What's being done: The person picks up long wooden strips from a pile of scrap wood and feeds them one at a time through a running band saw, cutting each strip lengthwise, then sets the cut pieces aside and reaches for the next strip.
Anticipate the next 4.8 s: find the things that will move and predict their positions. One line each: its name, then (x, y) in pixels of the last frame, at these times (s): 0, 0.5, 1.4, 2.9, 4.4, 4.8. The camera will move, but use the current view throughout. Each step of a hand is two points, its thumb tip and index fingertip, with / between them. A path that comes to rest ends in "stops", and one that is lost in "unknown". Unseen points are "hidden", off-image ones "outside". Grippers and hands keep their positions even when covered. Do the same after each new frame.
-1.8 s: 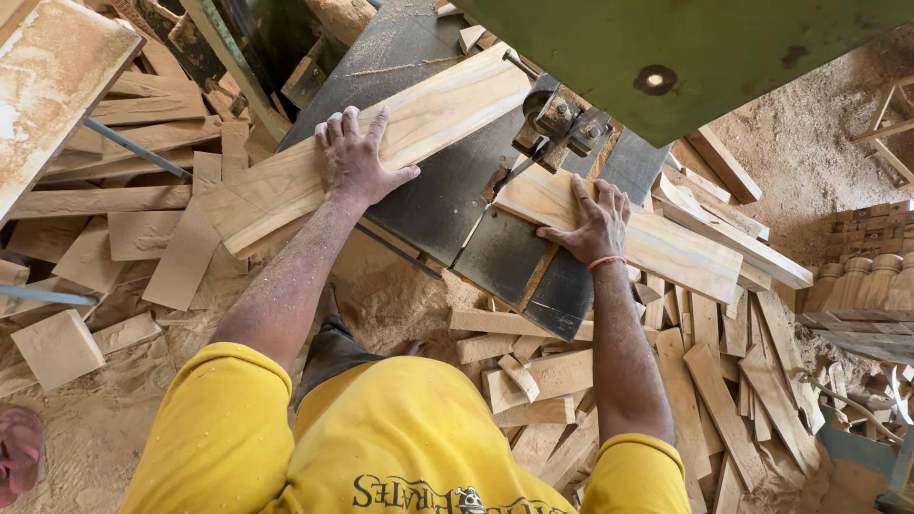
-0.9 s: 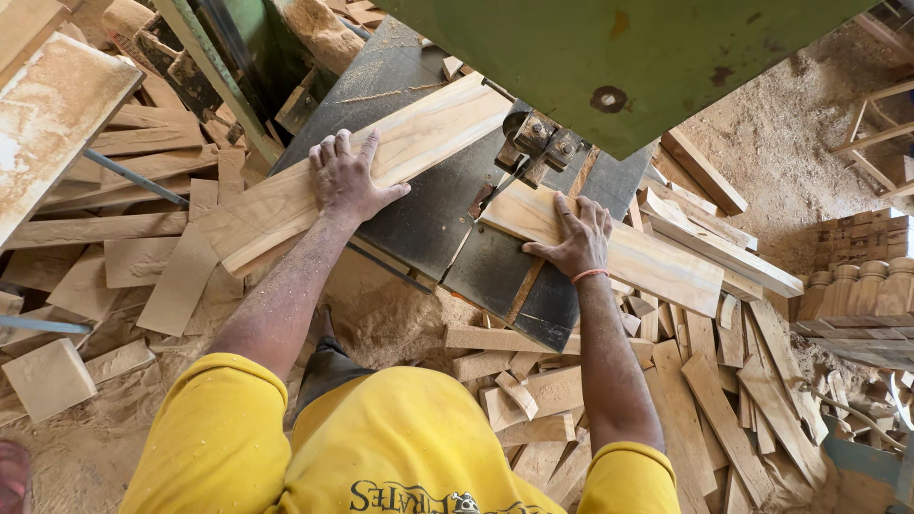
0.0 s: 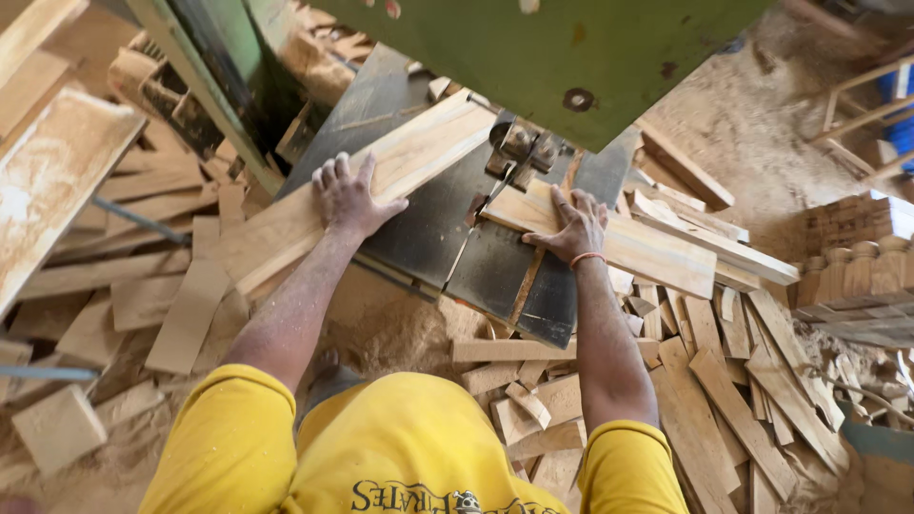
wide pale plank with a brown edge: (357, 190) (370, 185) (367, 173) (383, 121) stops
wooden plank with a grey streak: (600, 240) (604, 295) (574, 335) (481, 356) stops
left hand: (412, 203)/(373, 141) (418, 208)/(392, 147) (422, 204)/(425, 153) (467, 369)/(470, 379) (471, 276)/(468, 246) (470, 277)/(467, 247)
right hand: (513, 241)/(550, 177) (531, 246)/(586, 203) (520, 278)/(585, 253) (451, 461)/(517, 433) (477, 461)/(496, 439) (479, 462)/(500, 440)

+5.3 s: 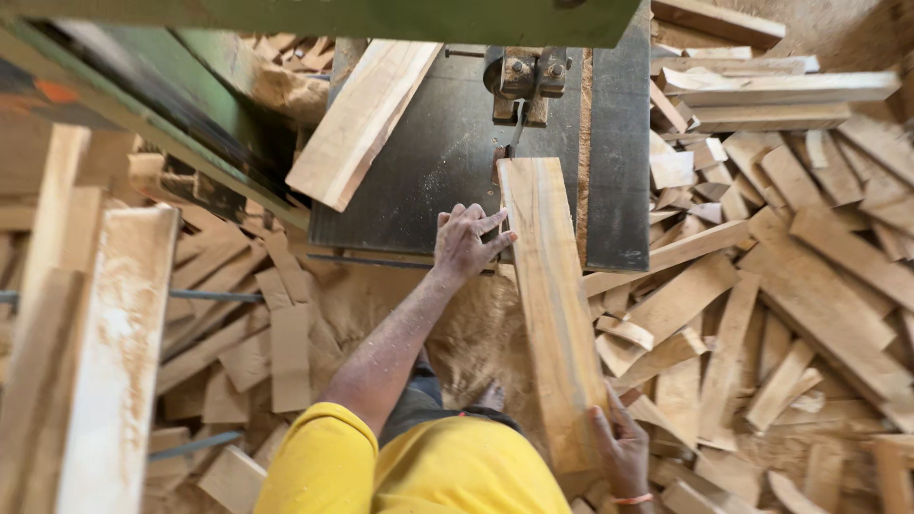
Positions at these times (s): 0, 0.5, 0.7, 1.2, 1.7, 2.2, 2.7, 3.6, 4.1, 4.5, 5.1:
wooden plank with a grey streak: (553, 311) (551, 309) (550, 307) (552, 299) (549, 290) (549, 280) (549, 270) (547, 250) (546, 237) (550, 223) (552, 208)
left hand: (519, 242)/(501, 211) (516, 240)/(500, 212) (515, 238)/(500, 211) (516, 228)/(502, 204) (514, 220)/(502, 196) (515, 207)/(502, 186) (514, 197)/(499, 178) (524, 235)/(489, 238) (522, 218)/(490, 229) (528, 224)/(493, 231) (527, 210)/(493, 225)
right hand: (594, 411)/(605, 383) (594, 411)/(606, 386) (593, 406)/(604, 380) (594, 397)/(605, 373) (594, 385)/(604, 362) (592, 373)/(601, 349) (590, 361)/(601, 338) (583, 338)/(596, 316) (579, 319)/(590, 297) (579, 302)/(591, 281) (577, 286)/(593, 263)

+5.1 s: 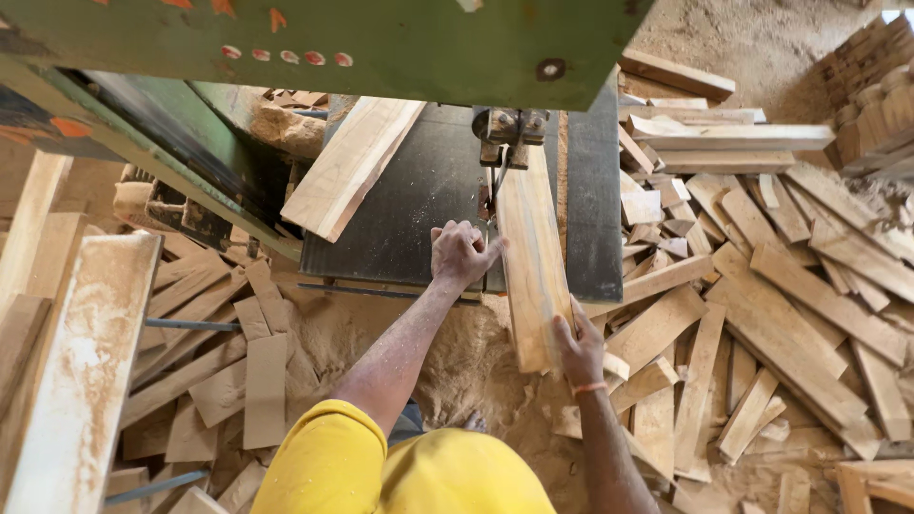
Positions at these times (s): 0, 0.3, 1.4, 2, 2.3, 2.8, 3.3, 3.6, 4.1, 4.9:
left hand: (509, 244)/(478, 257) (523, 260)/(485, 265) (512, 246)/(481, 255) (512, 249)/(482, 255) (511, 243)/(481, 255) (509, 236)/(481, 250) (508, 231)/(482, 247) (507, 229)/(479, 242) (505, 224)/(480, 240) (504, 216)/(478, 238)
right hand: (556, 316)/(571, 295) (568, 334)/(584, 303) (548, 323)/(566, 291) (545, 337)/(565, 302) (542, 331)/(562, 298) (540, 324)/(561, 292) (540, 319)/(561, 286) (538, 317)/(560, 285) (539, 313)/(559, 282) (533, 303)/(554, 273)

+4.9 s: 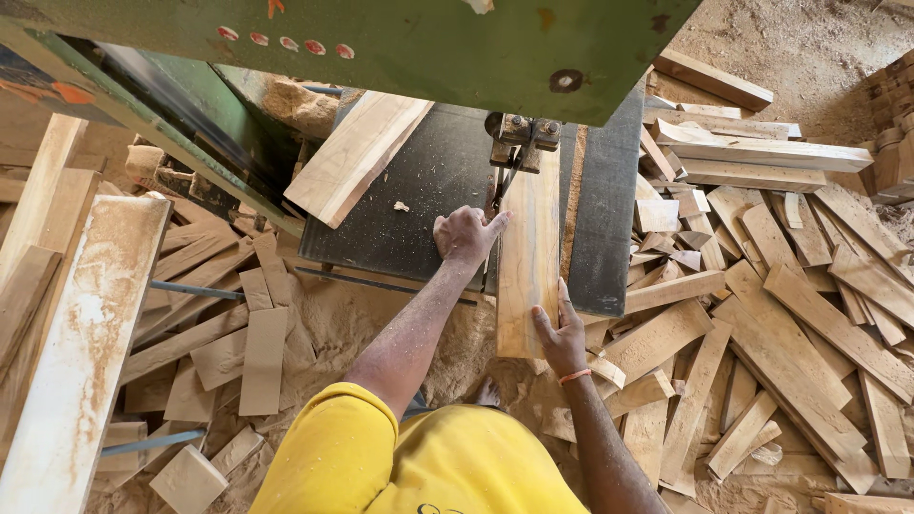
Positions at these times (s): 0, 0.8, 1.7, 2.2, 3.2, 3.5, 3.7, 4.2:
left hand: (514, 215)/(485, 235) (516, 253)/(483, 260) (514, 242)/(485, 251) (515, 239)/(486, 251) (515, 236)/(487, 247) (516, 236)/(486, 246) (516, 231)/(487, 242) (518, 218)/(488, 229)
right hand: (534, 307)/(560, 278) (535, 301)/(562, 274) (546, 309)/(560, 284) (546, 309)/(563, 284) (546, 308)/(561, 294) (543, 307)/(563, 282) (543, 300)/(562, 276) (539, 288)/(560, 264)

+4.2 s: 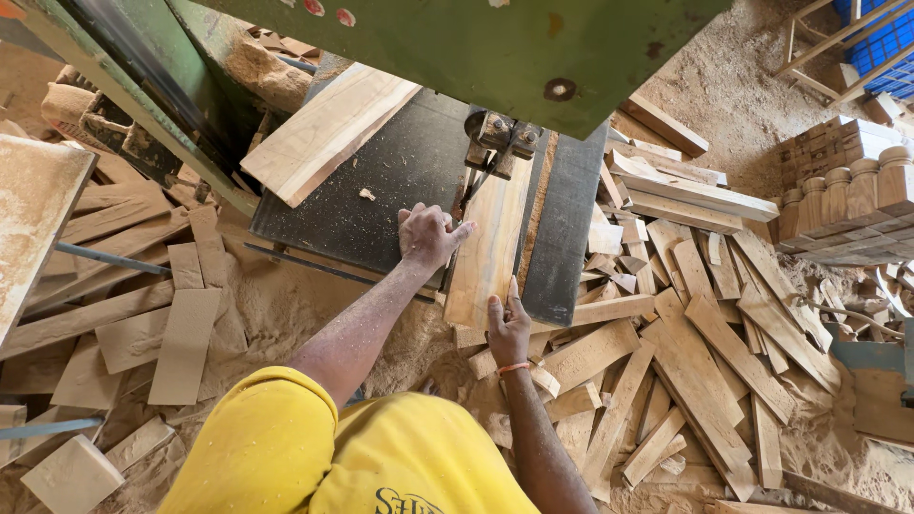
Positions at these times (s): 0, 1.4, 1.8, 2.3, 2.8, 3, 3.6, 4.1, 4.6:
wooden plank with a grey streak: (491, 228) (499, 221) (493, 224) (492, 219) (490, 215) (487, 214) stops
left hand: (480, 225)/(449, 233) (467, 335)/(443, 283) (467, 332)/(445, 277) (467, 324)/(444, 273) (463, 322)/(443, 267) (461, 321)/(442, 266) (459, 316)/(440, 259) (459, 307)/(441, 253) (457, 301)/(440, 247)
right hand: (492, 295)/(513, 275) (490, 269)/(519, 254) (489, 267)/(517, 252) (489, 260)/(518, 248) (486, 255)/(515, 242) (485, 254)/(514, 242) (484, 248)/(514, 237) (485, 241)/(515, 231) (487, 232)/(517, 225)

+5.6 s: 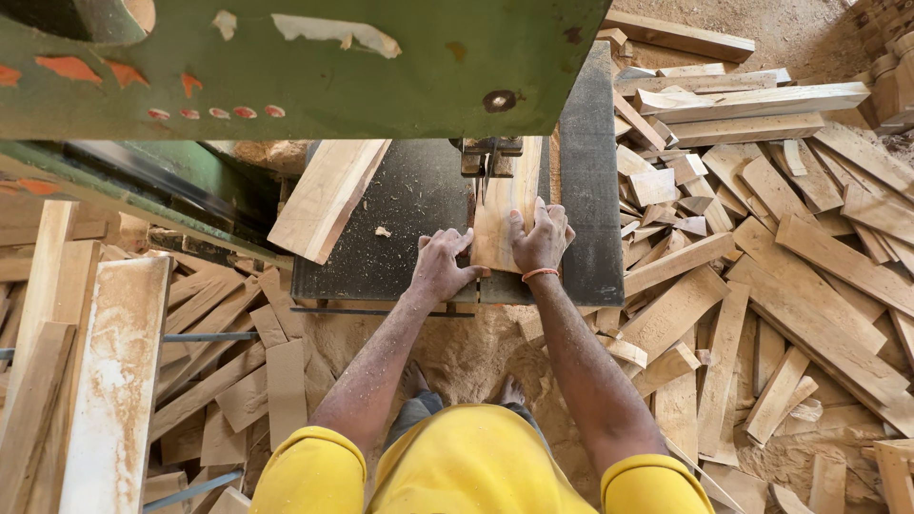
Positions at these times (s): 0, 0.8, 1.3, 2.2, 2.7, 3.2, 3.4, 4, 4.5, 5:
wooden plank with a grey streak: (510, 183) (508, 178) (506, 177) (504, 181) (500, 189) (507, 175) (518, 184) (564, 249) (586, 253) (593, 197)
left hand: (495, 280)/(469, 231) (487, 260)/(471, 225) (485, 251)/(469, 217) (482, 235)/(471, 204) (471, 214)/(476, 193) (451, 162)/(445, 161) (440, 213)/(438, 220) (499, 356)/(494, 318) (490, 334)/(467, 284) (509, 289)/(478, 245)
right hand: (510, 205)/(541, 189) (510, 196)/(541, 180) (508, 190)/(540, 174) (507, 176)/(535, 160) (509, 167)/(527, 155) (523, 146)/(522, 128) (520, 151)/(538, 131) (536, 308)/(564, 302) (540, 297)/(576, 275) (558, 252)/(557, 191)

